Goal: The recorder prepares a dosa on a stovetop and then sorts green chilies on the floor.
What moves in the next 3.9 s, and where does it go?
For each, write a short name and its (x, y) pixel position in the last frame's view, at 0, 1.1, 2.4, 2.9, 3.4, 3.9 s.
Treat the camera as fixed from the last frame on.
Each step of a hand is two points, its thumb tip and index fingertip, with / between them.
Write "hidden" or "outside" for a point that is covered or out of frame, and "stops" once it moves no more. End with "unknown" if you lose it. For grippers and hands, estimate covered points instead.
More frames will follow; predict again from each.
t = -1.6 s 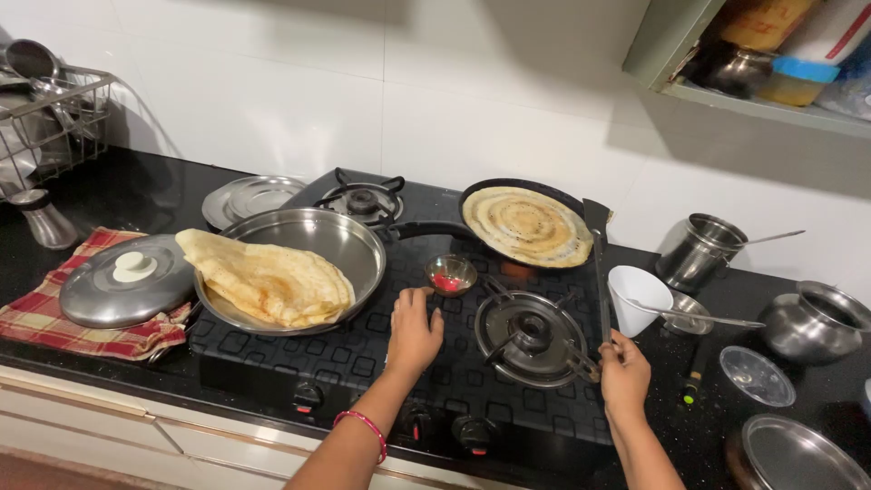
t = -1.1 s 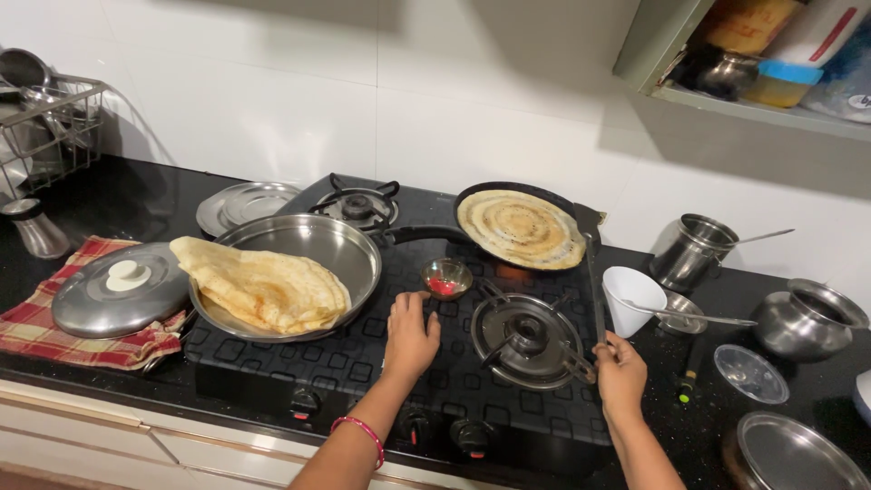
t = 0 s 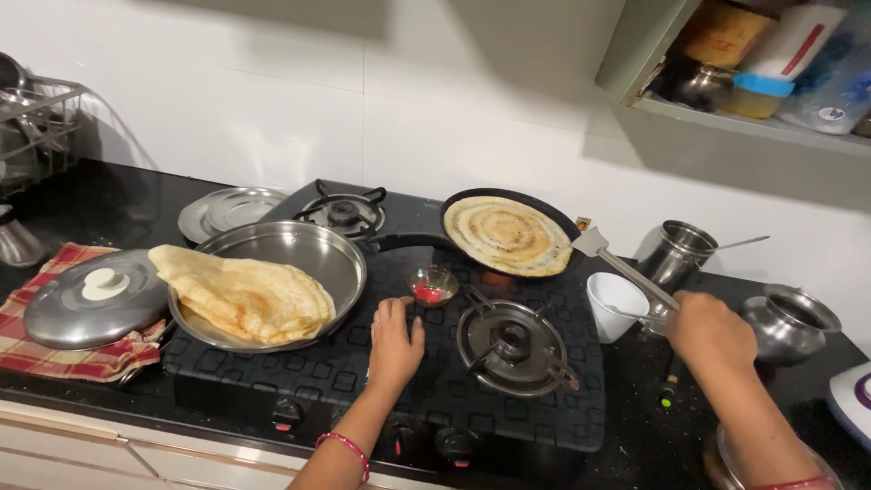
long metal spatula: (630, 272) (648, 281) (584, 254) (578, 242) (607, 220) (605, 231)
golden spiral dosa: (506, 234) (506, 234) (510, 236) (510, 230) (554, 166) (521, 224)
left hand: (418, 321)/(409, 300) (466, 277)/(462, 249) (490, 278)/(490, 253) (473, 283)/(473, 258) (467, 278)/(468, 252) (459, 282)/(460, 256)
right hand: (681, 313)/(674, 309) (734, 306)/(726, 298) (602, 269)/(597, 260) (597, 254)/(589, 249) (621, 232)/(613, 223) (661, 280)/(658, 267)

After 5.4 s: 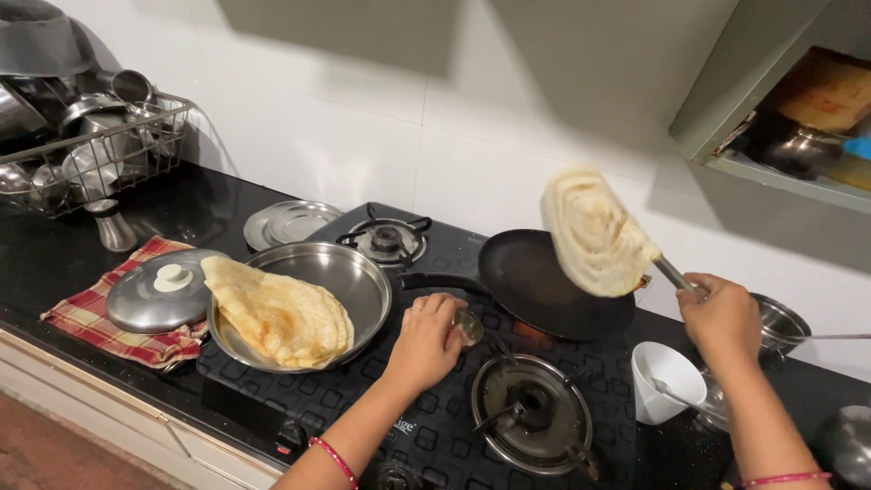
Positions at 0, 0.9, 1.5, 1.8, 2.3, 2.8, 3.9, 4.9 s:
long metal spatula: (670, 272) (631, 315) (648, 333) (627, 334) (617, 330) (614, 333) (610, 335) (602, 336)
golden spiral dosa: (595, 231) (544, 284) stops
left hand: (458, 333)/(463, 305) (452, 354)/(457, 331) (431, 373)/(429, 339) (431, 373)/(429, 340) (434, 382)/(433, 347) (433, 384)/(431, 347) stops
right hand: (677, 300)/(683, 286) (629, 400)/(633, 390) (614, 410)/(625, 396) (607, 409)/(619, 395) (603, 410)/(614, 395) stops

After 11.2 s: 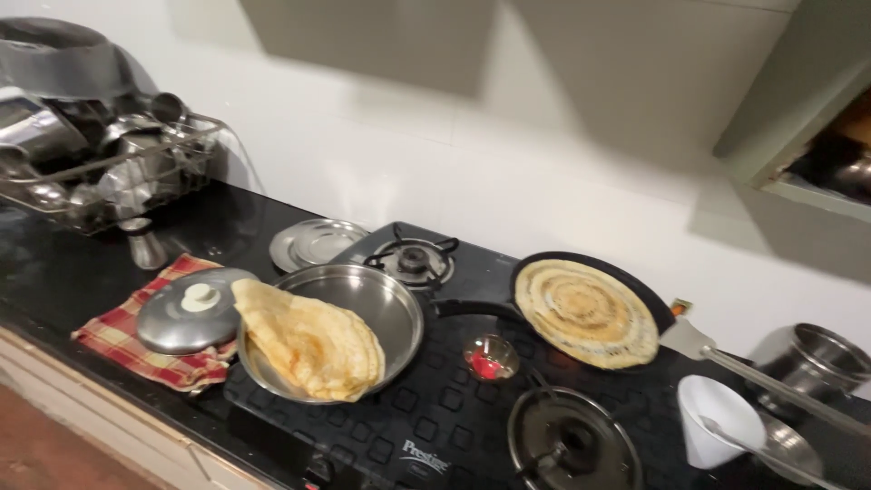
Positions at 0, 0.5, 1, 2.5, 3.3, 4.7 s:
long metal spatula: hidden (693, 372) (650, 343) (500, 300) (393, 391) (672, 461)
golden spiral dosa: (585, 313) (585, 313) (570, 298) (373, 255) (302, 330) (299, 329)

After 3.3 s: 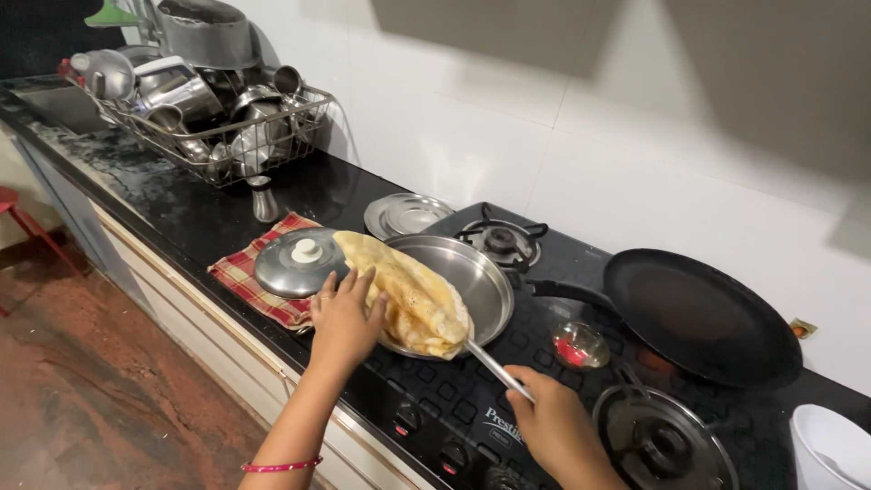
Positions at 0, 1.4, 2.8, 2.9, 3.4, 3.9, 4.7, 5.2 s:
long metal spatula: (490, 363) outside (742, 425) stops
small red oil brush: (572, 353) (572, 353) (569, 353) (571, 351) (587, 349) (587, 346) (608, 359) (607, 360)
left hand: (384, 295)/(371, 267) (540, 433)/(526, 432) (556, 352)/(538, 338) (561, 343)/(542, 335) (555, 345)/(555, 345) (556, 343)/(555, 339) stops
right hand: (512, 394)/(510, 372) outside (583, 362)/(599, 356) (585, 364)/(600, 355) (616, 357)/(624, 358) (611, 347)/(601, 343) (643, 362)/(614, 352) (642, 364)/(614, 353)

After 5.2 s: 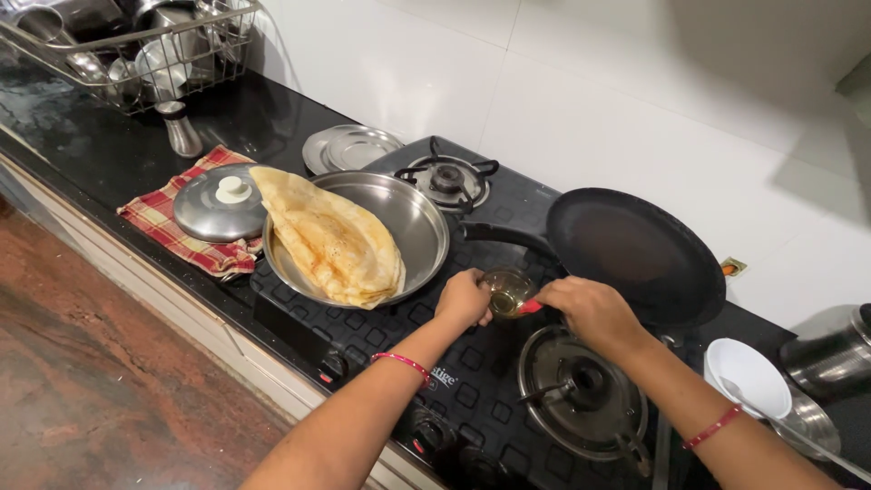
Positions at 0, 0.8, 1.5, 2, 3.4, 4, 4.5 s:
small red oil brush: (531, 306) (542, 301) (659, 256) (574, 233) (621, 255) (614, 222) (676, 270)
left hand: (485, 284)/(487, 280) (484, 285)/(488, 282) (548, 245)/(549, 221) (541, 224)/(544, 204) (537, 237)/(542, 215) (525, 237)/(530, 215) (549, 250)/(555, 229)
right hand: (566, 309)/(540, 299) (563, 292)/(560, 290) (694, 269)/(686, 259) (595, 228)/(592, 222) (627, 259)/(627, 258) (624, 229)/(615, 229) (686, 276)/(679, 278)

